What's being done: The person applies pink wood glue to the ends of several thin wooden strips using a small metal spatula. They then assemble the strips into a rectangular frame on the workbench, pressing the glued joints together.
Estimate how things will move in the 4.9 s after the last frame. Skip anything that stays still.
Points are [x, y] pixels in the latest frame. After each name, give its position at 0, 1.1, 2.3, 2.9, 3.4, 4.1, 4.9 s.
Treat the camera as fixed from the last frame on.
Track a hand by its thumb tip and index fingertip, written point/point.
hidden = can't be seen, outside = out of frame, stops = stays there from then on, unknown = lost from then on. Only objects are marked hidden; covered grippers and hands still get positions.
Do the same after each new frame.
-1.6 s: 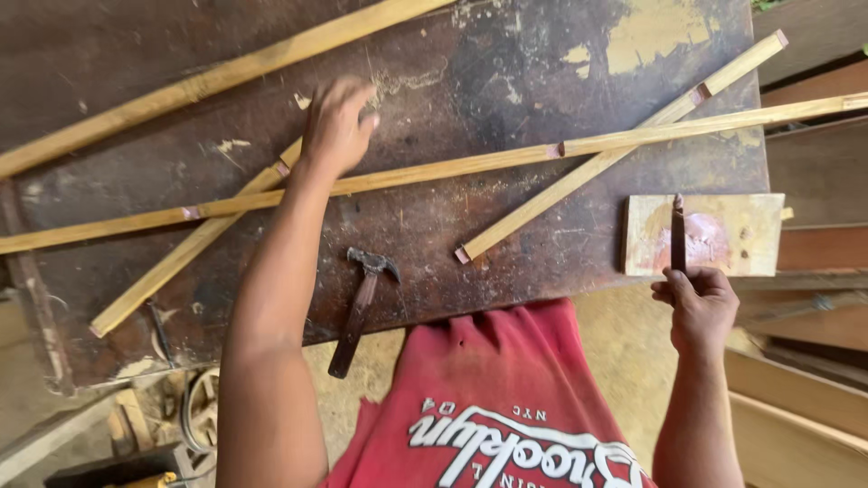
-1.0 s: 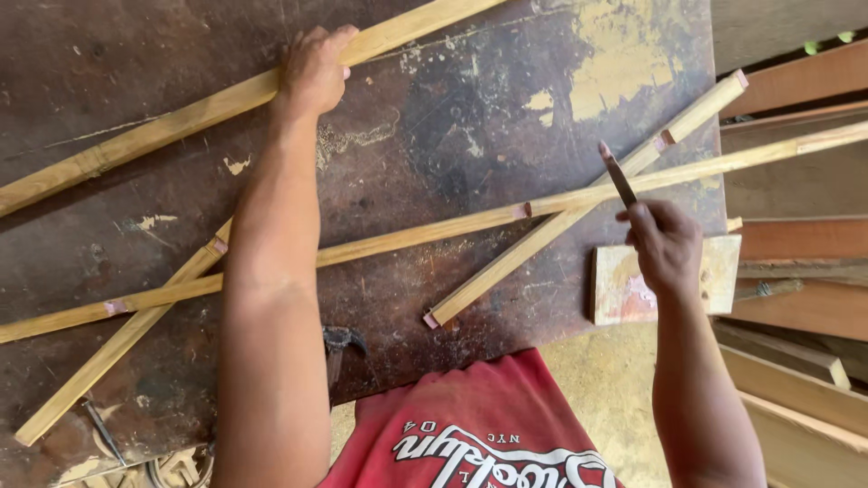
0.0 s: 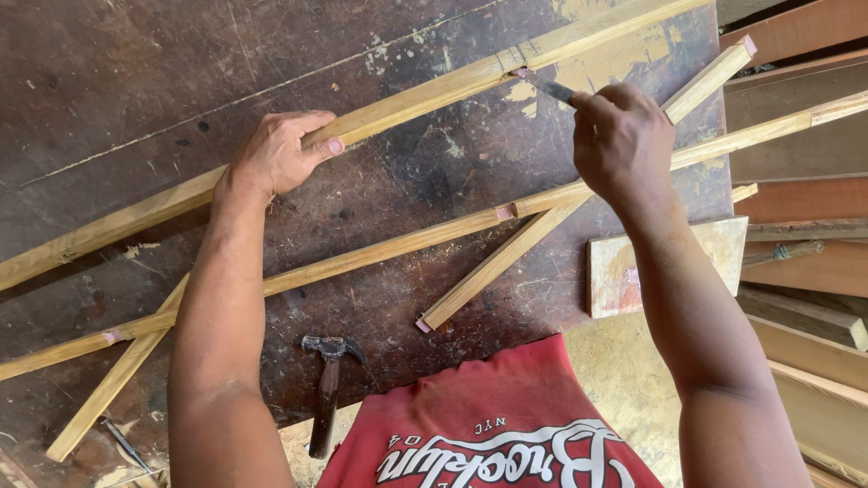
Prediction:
small metal spatula: [553, 89] [544, 117] [545, 119] [546, 109] [547, 112] [554, 115] [549, 99]
long wooden strip with mortise holes: [301, 144] [298, 155] [296, 159] [303, 155] [296, 160] [300, 161] [314, 153]
right hand: [584, 110]/[579, 104] [569, 127]/[561, 126] [576, 134]/[567, 132] [581, 127]/[563, 124] [583, 119]/[570, 125] [584, 128]/[576, 126] [579, 127]/[571, 123]

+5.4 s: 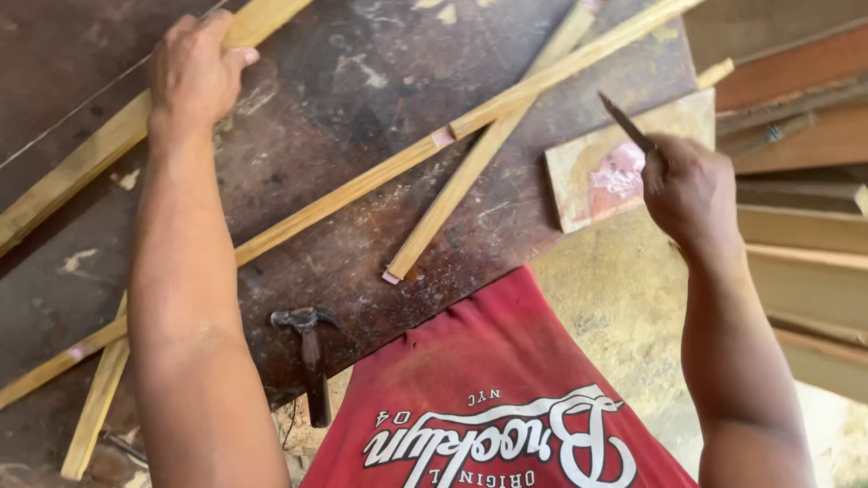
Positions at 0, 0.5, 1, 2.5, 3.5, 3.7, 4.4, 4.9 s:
small metal spatula: [629, 126] [617, 190] [612, 165] [482, 221] [319, 278] [223, 296] [197, 294] [205, 306]
long wooden strip with mortise holes: [203, 61] [284, 54] [1, 400] [1, 400] outside outside outside outside
left hand: [245, 53]/[224, 14] [202, 76]/[169, 15] [160, 324]/[124, 314] [180, 321]/[152, 307] [24, 324]/[17, 292] [65, 374]/[60, 339] [84, 407]/[62, 374] [103, 399]/[86, 364]
right hand: [651, 143]/[646, 139] [636, 213]/[633, 202] [632, 182]/[629, 177] [509, 234]/[507, 228] [361, 305]/[357, 293] [270, 310]/[259, 301] [238, 301]/[229, 294] [245, 316]/[237, 305]

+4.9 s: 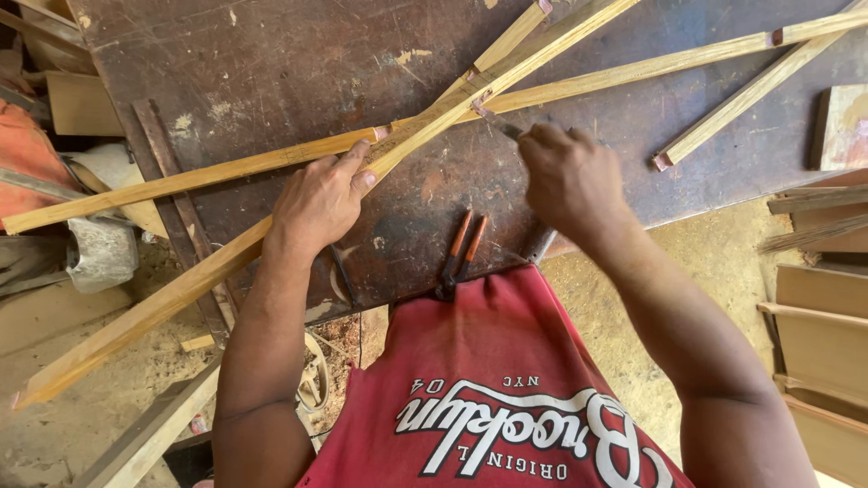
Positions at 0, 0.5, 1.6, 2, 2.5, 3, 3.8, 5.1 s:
small metal spatula: [507, 129] [527, 78] [491, 122] [513, 136] [518, 145] [497, 153] [513, 101] [516, 102]
long wooden strip with mortise holes: [617, 5] outside outside outside [620, 1] [622, 3] outside outside
left hand: [374, 176]/[365, 143] [377, 175]/[368, 149] [374, 194]/[371, 194] [387, 199]/[376, 173] [387, 200]/[373, 178] [390, 202]/[377, 184] [396, 205]/[375, 196] [397, 205]/[377, 188]
right hand: [547, 148]/[530, 141] [563, 92]/[551, 81] [509, 145]/[504, 138] [540, 160]/[533, 132] [534, 175]/[528, 148] [525, 173]/[513, 160] [560, 87]/[541, 96] [552, 98]/[541, 110]

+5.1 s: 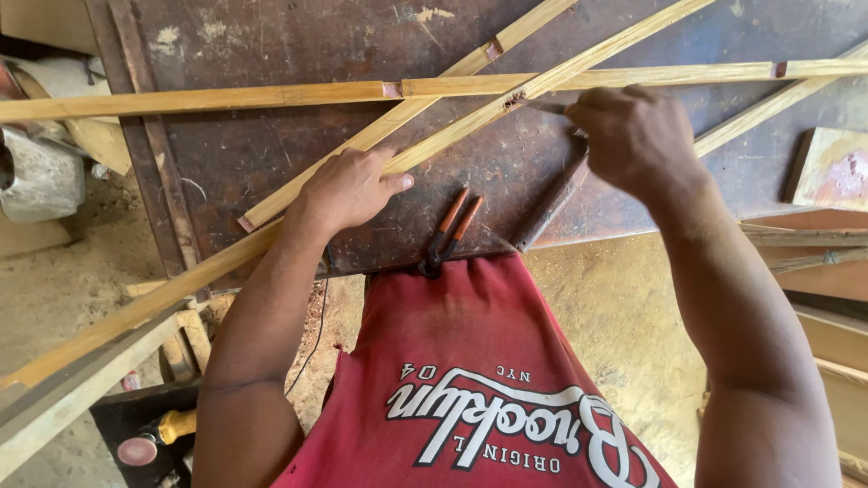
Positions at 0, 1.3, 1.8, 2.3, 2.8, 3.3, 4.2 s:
small metal spatula: [552, 107] [788, 233] [771, 238] [600, 189] [542, 177] [549, 173] [557, 161]
long wooden strip with mortise holes: [685, 7] outside [547, 24] [658, 57] [673, 73] [676, 65] [689, 54]
left hand: [410, 182]/[389, 160] [256, 191]/[241, 167] [282, 222]/[261, 189] [368, 219]/[367, 178] [370, 220]/[376, 172] [372, 221]/[380, 171] [394, 227]/[389, 186]
right hand: [589, 112]/[573, 121] [782, 256]/[783, 250] [783, 252]/[781, 245] [624, 215]/[621, 201] [561, 202]/[560, 190] [570, 199]/[567, 186] [583, 172]/[578, 172]

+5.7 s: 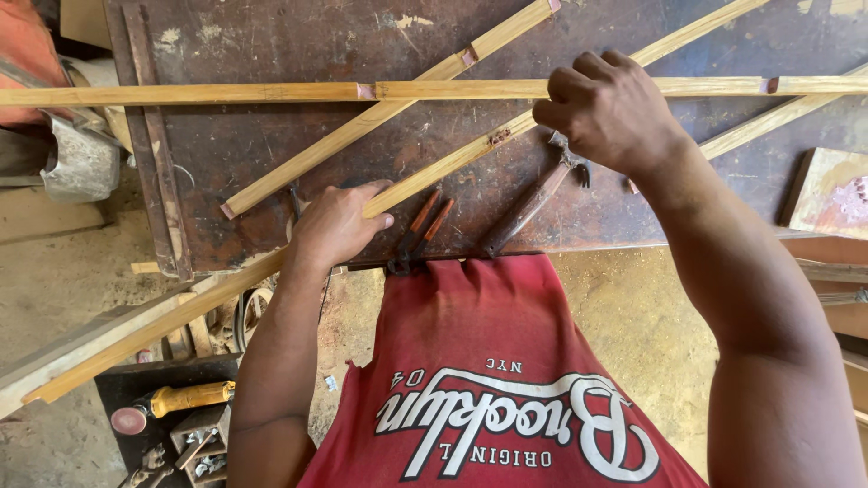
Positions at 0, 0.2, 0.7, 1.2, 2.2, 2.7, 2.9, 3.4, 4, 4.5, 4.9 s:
small metal spatula: hidden hidden [536, 140] [532, 159] [520, 183] [742, 218] [748, 213] [779, 202] stops
long wooden strip with mortise holes: [678, 38] [679, 34] [670, 35] [677, 42] [658, 47] [566, 46] [579, 24] outside outside outside outside
left hand: [395, 222]/[389, 183] [387, 223]/[381, 187] [390, 223]/[383, 184] [387, 221]/[380, 182] [372, 219]/[369, 180] [327, 213]/[316, 164] [312, 199]/[299, 147] [290, 17]/outside outside outside outside
right hand: [562, 106]/[545, 113] [595, 74]/[577, 92] [572, 146]/[564, 138] [576, 164]/[569, 168] [548, 203]/[545, 195] [718, 218]/[723, 218] [719, 215]/[719, 219] [673, 243]/[664, 244] [602, 321]/[602, 323] [626, 283]/[628, 279] [626, 262]/[626, 258]

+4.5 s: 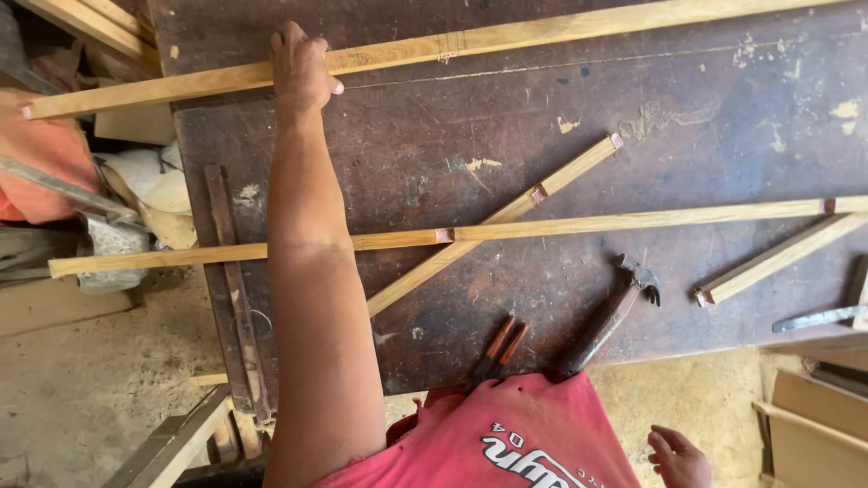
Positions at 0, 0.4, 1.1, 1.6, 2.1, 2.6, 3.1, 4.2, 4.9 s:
long wooden strip with mortise holes: [658, 15] outside stops
long notched wooden strip: [648, 220] [648, 220] [648, 220] [648, 220] [648, 220] [648, 220] [648, 220] [648, 220] [665, 165]
short notched wooden strip: [834, 228] [834, 228] [834, 228] [834, 228] [834, 228] [834, 228] [834, 228] [834, 228] outside
left hand: [336, 88]/[325, 52] [360, 91]/[350, 52] [377, 439]/[373, 419] outside outside [411, 485]/[413, 475] [449, 422]/[443, 415] [645, 225]/[664, 182] [674, 181]/[681, 156]
right hand: [643, 417]/[644, 410] [641, 395]/[641, 388] [636, 369]/[636, 365] [608, 397]/[609, 390] [627, 442]/[627, 439] [712, 452]/[713, 446] [790, 345]/[784, 337] [760, 258]/[753, 273] [799, 262]/[797, 268]

